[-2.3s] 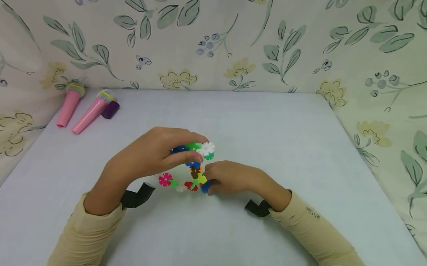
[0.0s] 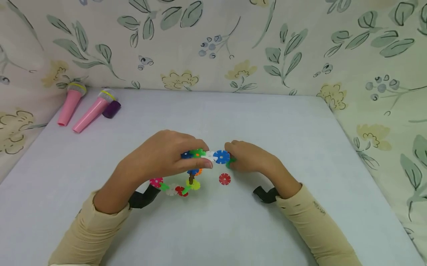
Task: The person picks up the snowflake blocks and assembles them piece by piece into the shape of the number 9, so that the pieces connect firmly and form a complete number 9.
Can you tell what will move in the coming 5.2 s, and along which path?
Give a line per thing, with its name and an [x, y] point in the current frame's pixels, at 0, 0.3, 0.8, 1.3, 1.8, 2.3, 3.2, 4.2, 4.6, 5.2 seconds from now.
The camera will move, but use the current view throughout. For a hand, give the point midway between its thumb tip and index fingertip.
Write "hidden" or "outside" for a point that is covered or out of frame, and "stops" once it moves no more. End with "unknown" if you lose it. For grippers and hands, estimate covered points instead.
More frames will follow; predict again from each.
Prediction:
multicolored snowflake block chain: [191, 172] [191, 171] [193, 160] [195, 166] [194, 154] [199, 139] [193, 157] [187, 175] [188, 171] [170, 168]
white snowflake block: [209, 156] [209, 154] [207, 143] [211, 152] [200, 133] [191, 119] hidden hidden hidden hidden
blue snowflake block: [222, 157] [220, 154] [219, 141] [223, 151] [212, 130] [196, 113] [202, 130] [206, 139] [204, 136] [188, 136]
green snowflake block: [231, 160] [231, 151] [234, 141] [234, 153] [225, 127] [200, 106] [214, 129] [216, 141] [214, 138] [200, 136]
red snowflake block: [225, 179] [225, 179] [225, 179] [225, 179] [225, 179] [225, 178] [234, 128] [228, 139] [225, 134] [211, 135]
left hand: [208, 163] [206, 159] [208, 146] [212, 154] [202, 137] [194, 121] [201, 139] [205, 150] [210, 143] [201, 139]
right hand: [229, 163] [229, 154] [234, 139] [230, 148] [230, 138] [226, 182] [235, 128] [226, 136] [220, 132] [199, 166]

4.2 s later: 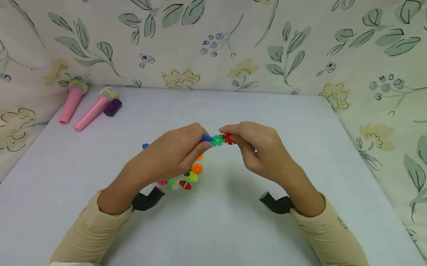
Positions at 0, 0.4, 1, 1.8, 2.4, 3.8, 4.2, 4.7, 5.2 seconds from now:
multicolored snowflake block chain: [187, 174] [188, 171] [171, 167] [179, 167] [176, 166] stops
blue snowflake block: [207, 138] [205, 135] [189, 135] [188, 131] [188, 128] hidden hidden hidden hidden
green snowflake block: [218, 140] [215, 137] [201, 135] [202, 132] [198, 127] stops
red snowflake block: [229, 138] [226, 134] [212, 134] [212, 127] [206, 121] [204, 122] [207, 125] [208, 127] [205, 125]
orange snowflake block: [197, 168] [197, 168] [197, 168] [198, 172] [223, 136] [218, 127] [220, 131] stops
orange snowflake block: [199, 157] [199, 157] [199, 157] [199, 157] [199, 157] [199, 157] [197, 155] [215, 182] [230, 140]
left hand: [206, 149] [211, 142] [202, 138] [203, 131] [201, 124] stops
right hand: [227, 135] [222, 131] [199, 165] [201, 178] [217, 148] [207, 146] [198, 167] [218, 182] [228, 144]

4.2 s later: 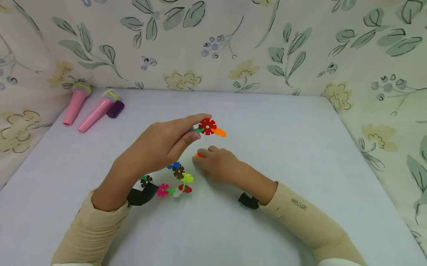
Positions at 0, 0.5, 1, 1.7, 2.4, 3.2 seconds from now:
multicolored snowflake block chain: [175, 167] [176, 167] [175, 167] [179, 169] [178, 167] [195, 151]
green snowflake block: [198, 131] [199, 132] [197, 130] [203, 135] [202, 134] [230, 154]
red snowflake block: [207, 126] [209, 128] [206, 126] [213, 132] [211, 130] [237, 156]
orange snowflake block: [220, 132] [221, 134] [219, 132] [224, 138] [221, 137] [241, 162]
orange snowflake block: [198, 156] [217, 183] [230, 141] [232, 142] [228, 143] [243, 170]
left hand: [202, 127] [203, 129] [202, 127] [208, 133] [207, 130] [196, 188]
right hand: [199, 168] [219, 183] [228, 145] [232, 148] [229, 147] [246, 171]

